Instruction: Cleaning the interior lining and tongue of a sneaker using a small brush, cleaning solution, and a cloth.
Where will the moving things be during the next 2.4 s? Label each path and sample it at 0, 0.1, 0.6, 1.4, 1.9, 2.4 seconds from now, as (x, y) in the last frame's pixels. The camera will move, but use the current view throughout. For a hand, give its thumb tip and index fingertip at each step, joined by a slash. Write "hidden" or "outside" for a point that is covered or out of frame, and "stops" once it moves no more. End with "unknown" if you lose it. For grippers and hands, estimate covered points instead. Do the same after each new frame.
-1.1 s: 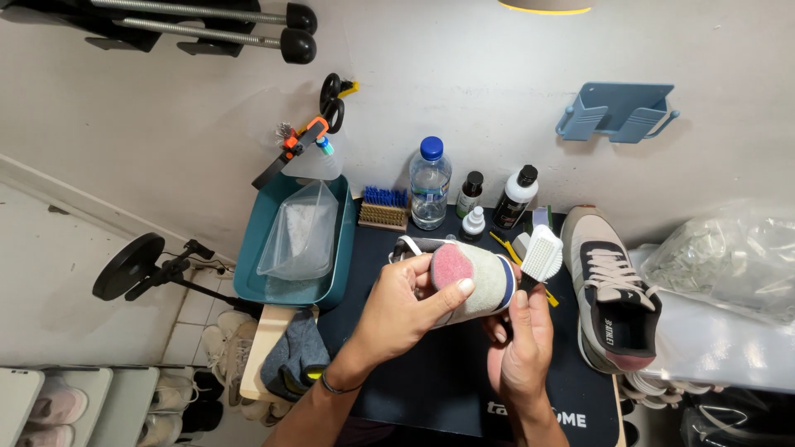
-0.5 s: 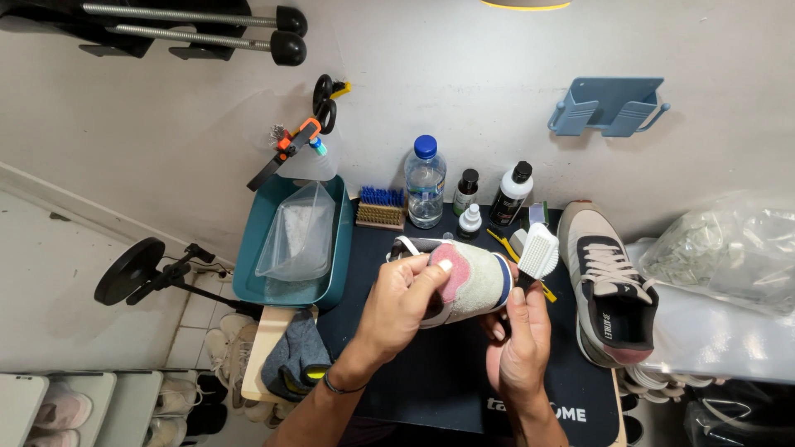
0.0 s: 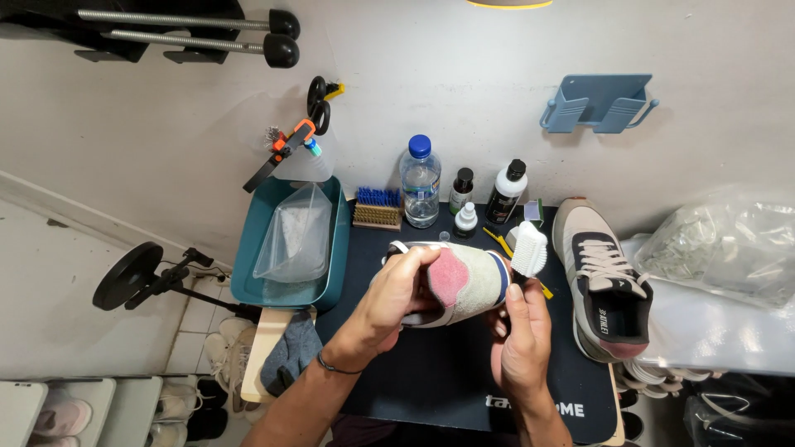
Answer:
light grey sneaker with pink heel tab: (458, 284) (459, 280) (452, 269) (452, 273) (446, 262) (436, 261)
small white brush with black handle: (528, 253) (526, 253) (494, 272) (489, 304) (478, 289) (466, 282)
left hand: (434, 250)/(457, 253) (426, 240)/(471, 257) (412, 245)/(502, 265) (394, 264)/(502, 283) (364, 256)/(474, 259) (344, 252)/(454, 251)
right hand: (513, 288)/(507, 274) (530, 286)/(513, 272) (519, 304)/(518, 279) (522, 325)/(513, 305) (503, 314)/(505, 297) (488, 311)/(489, 293)

